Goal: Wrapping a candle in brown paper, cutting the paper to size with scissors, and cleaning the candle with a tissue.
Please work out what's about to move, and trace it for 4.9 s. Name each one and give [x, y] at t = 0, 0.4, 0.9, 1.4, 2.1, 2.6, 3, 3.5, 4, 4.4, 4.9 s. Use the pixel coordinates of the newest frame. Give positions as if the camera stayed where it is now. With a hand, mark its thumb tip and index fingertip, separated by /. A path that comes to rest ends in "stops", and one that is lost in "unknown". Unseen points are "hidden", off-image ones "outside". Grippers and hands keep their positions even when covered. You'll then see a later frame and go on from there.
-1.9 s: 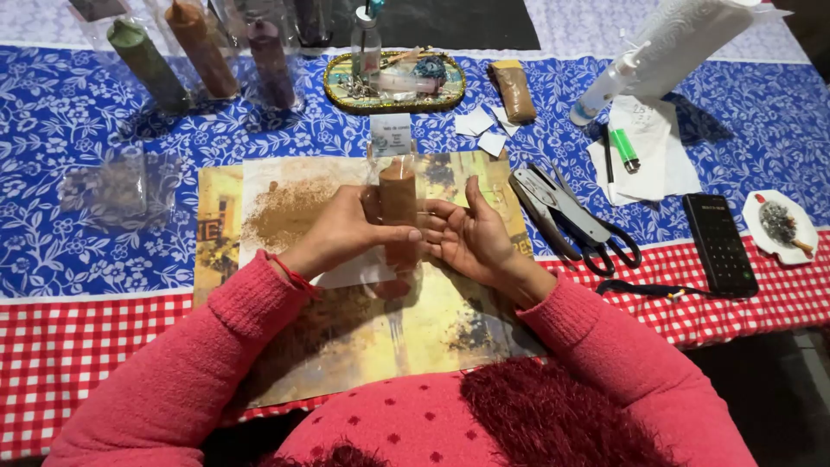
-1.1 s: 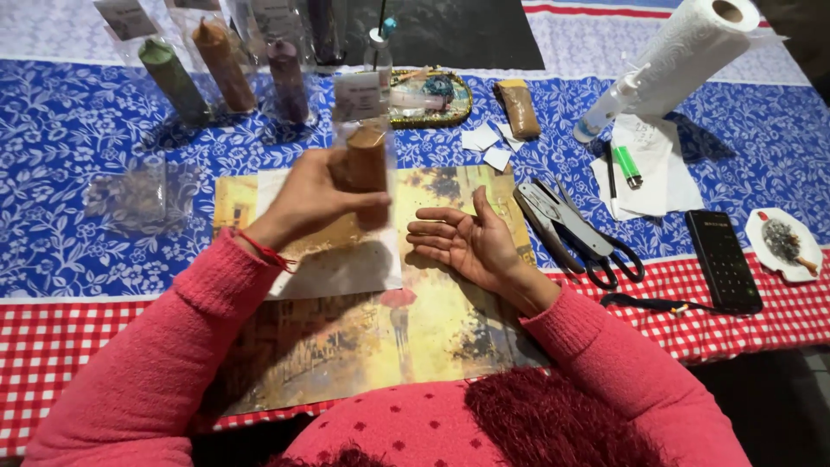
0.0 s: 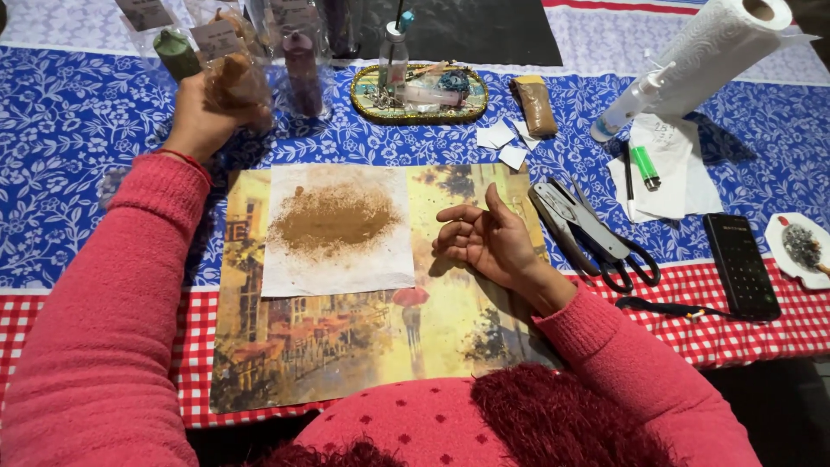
white tissue with brown powder: [338, 228] [338, 228] [338, 228] [338, 228] [338, 228] [338, 228] [338, 228] [344, 213] [339, 218] [336, 250] [338, 250]
left hand: [264, 111]/[254, 75] [266, 112]/[256, 77] [253, 116]/[246, 85] [260, 118]/[248, 87] [255, 121]/[247, 87] [363, 213]/[378, 204] [383, 220]/[449, 224] [293, 160]/[287, 143] [285, 166]/[284, 160] [272, 267]/[285, 253] [284, 280]/[285, 268]
right hand: [495, 183]/[441, 218] [496, 183]/[442, 217] [494, 183]/[442, 219] [475, 200]/[442, 217] [476, 198]/[443, 217] [457, 225]/[450, 206] [456, 215]/[453, 175] [393, 168]/[409, 159] [405, 180]/[408, 173] [418, 252]/[394, 234] [404, 267]/[402, 254]

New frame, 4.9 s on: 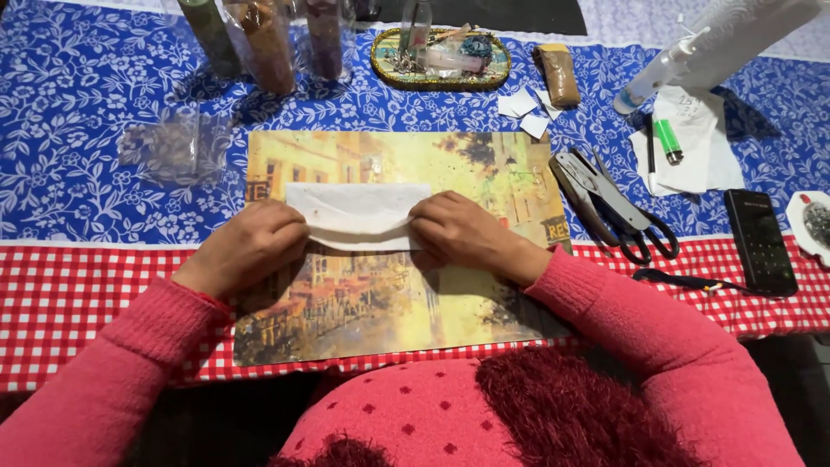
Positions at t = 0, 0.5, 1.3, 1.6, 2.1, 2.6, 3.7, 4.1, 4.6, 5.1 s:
white tissue with brown powder: [359, 215] [374, 180] [403, 172] [409, 177] [439, 198] [426, 186] [473, 213] stops
small brown bag: [559, 75] [559, 75] [559, 75] [559, 75] [559, 75] [558, 56] [482, 215] [468, 208] [463, 195] [484, 183]
left hand: [299, 246]/[301, 234] [315, 169]/[308, 159] [339, 172]/[337, 165] [352, 184]/[347, 172] [362, 221]/[361, 209] [371, 228]/[360, 204] [474, 201]/[479, 155] [443, 152]/[445, 149] [447, 183]/[433, 145] [469, 149]/[473, 144]
right hand: [420, 239]/[418, 225] [417, 214]/[423, 195] [457, 182]/[462, 175] [463, 193]/[471, 181] [529, 118]/[533, 117] [562, 60]/[584, 48] [476, 216]/[459, 217] [473, 209]/[451, 214] [471, 205]/[459, 218] [492, 214]/[476, 205]

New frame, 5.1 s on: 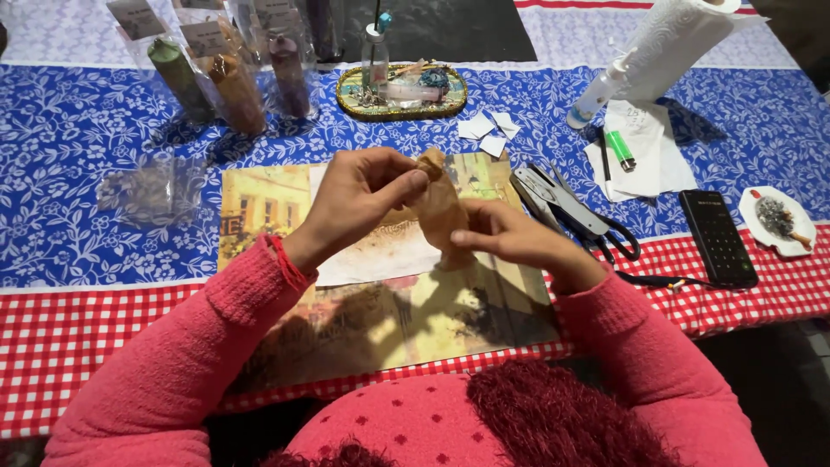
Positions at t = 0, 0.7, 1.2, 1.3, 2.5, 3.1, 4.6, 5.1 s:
small brown bag: [441, 209] [462, 185] [448, 173] [444, 176] [430, 190] [421, 186] [337, 230] [364, 232]
left hand: [420, 180]/[424, 175] [436, 150]/[444, 143] [438, 113]/[438, 106] [442, 115]/[435, 110] [421, 151]/[417, 134] [419, 149]/[416, 140] [333, 214]/[349, 195] [386, 212]/[399, 198]
right hand: [452, 237]/[438, 230] [482, 126]/[474, 115] [485, 113]/[487, 103] [481, 119]/[482, 105] [444, 140]/[435, 112] [441, 137]/[429, 105] [610, 243]/[604, 218] [613, 248]/[620, 235]

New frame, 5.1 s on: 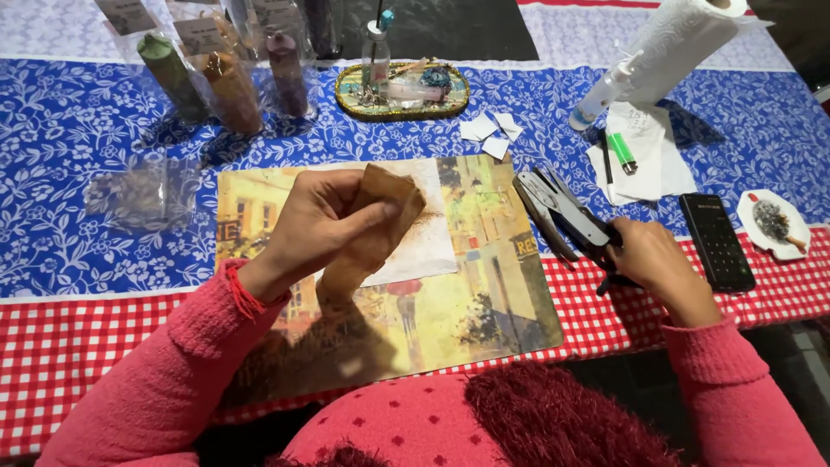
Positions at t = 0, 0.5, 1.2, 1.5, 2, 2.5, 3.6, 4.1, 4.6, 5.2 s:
small brown bag: [370, 233] [378, 235] [383, 231] [381, 230] [379, 233] [382, 231] [434, 249] [439, 253] [450, 253] [359, 223]
black-handled scissors: [603, 231] [613, 220] [533, 232] [492, 220] [477, 220] [486, 224] [515, 237] [516, 240] [562, 244] [542, 241]
left hand: [388, 212]/[401, 198] [396, 221]/[404, 205] [410, 206]/[415, 193] [410, 206]/[414, 190] [404, 210]/[413, 187] [411, 209]/[416, 197] [469, 229]/[473, 213] [478, 241]/[482, 229] [488, 243]/[493, 234] [357, 209]/[363, 187]
right hand: [608, 245]/[615, 233] [622, 247]/[629, 214] [531, 274]/[523, 225] [496, 277]/[484, 211] [478, 274]/[480, 224] [491, 282]/[488, 229] [514, 285]/[516, 256] [511, 288]/[516, 256] [538, 267]/[564, 258] [554, 276]/[572, 237]

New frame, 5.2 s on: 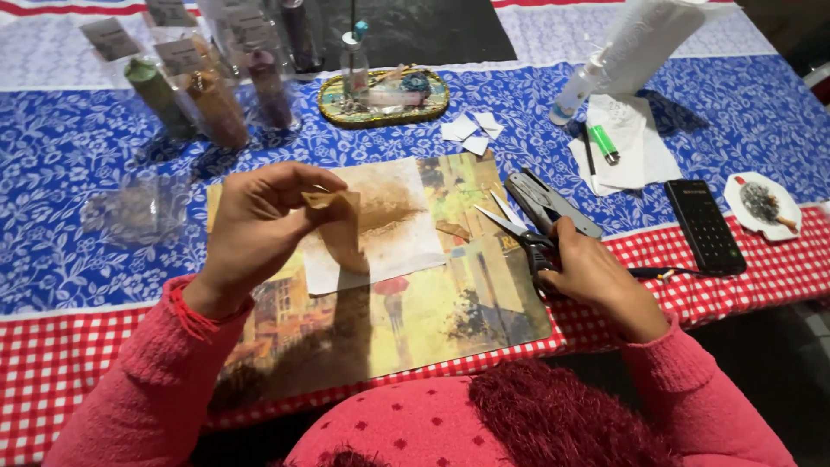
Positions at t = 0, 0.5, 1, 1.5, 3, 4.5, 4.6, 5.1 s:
small brown bag: [338, 227] [265, 268] [290, 263] [295, 261] [289, 246] [302, 239] [300, 237] [285, 226]
black-handled scissors: [528, 239] [522, 255] [511, 286] stops
left hand: [336, 213]/[340, 192] [256, 227]/[241, 197] [305, 211]/[295, 200] [311, 219]/[308, 210] [333, 271]/[256, 188] [327, 255]/[317, 236] [327, 252]/[319, 226] [318, 250]/[315, 232]
right hand: [542, 272]/[558, 233] [415, 238]/[416, 219] [329, 224]/[324, 198] [338, 232]/[327, 214] [310, 231]/[313, 214] [327, 261]/[312, 247] [325, 258]/[297, 247] [313, 237]/[298, 221]

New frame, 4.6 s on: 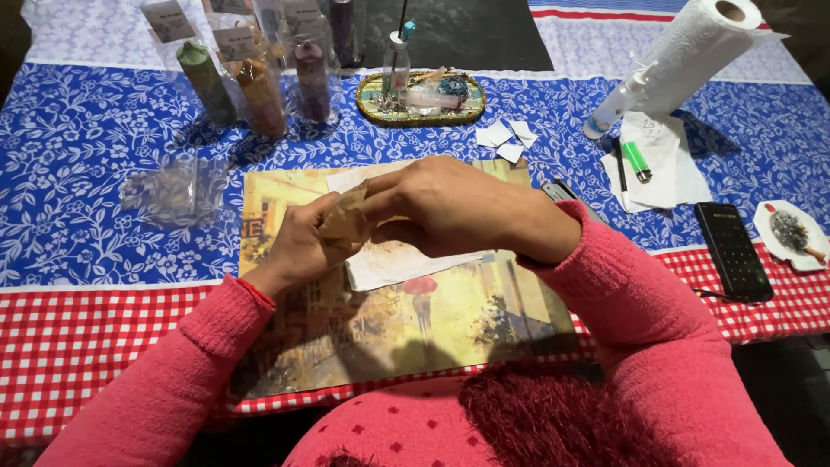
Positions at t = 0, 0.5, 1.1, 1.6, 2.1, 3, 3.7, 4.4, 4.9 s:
white tissue with brown powder: [402, 257] [402, 257] [402, 257] [402, 257] [402, 257] [402, 257] [402, 257] [403, 223] [402, 219]
small brown bag: [344, 224] [330, 213] [337, 216] [331, 217] [331, 219] [321, 223] [326, 218] [338, 216] [340, 214]
left hand: [363, 242]/[358, 216] [355, 240]/[352, 221] [365, 228]/[352, 209] [362, 231]/[345, 212] [364, 237]/[349, 221] [338, 214]/[334, 169] [325, 200]/[318, 174] [334, 200]/[333, 184] [339, 198]/[333, 185]
right hand: [374, 247]/[348, 234] [365, 226]/[351, 209] [410, 166]/[410, 149] [401, 167]/[395, 148] [363, 217]/[344, 191] [359, 207]/[351, 189] [360, 214]/[339, 187] [414, 165]/[411, 148] [417, 164]/[414, 156]

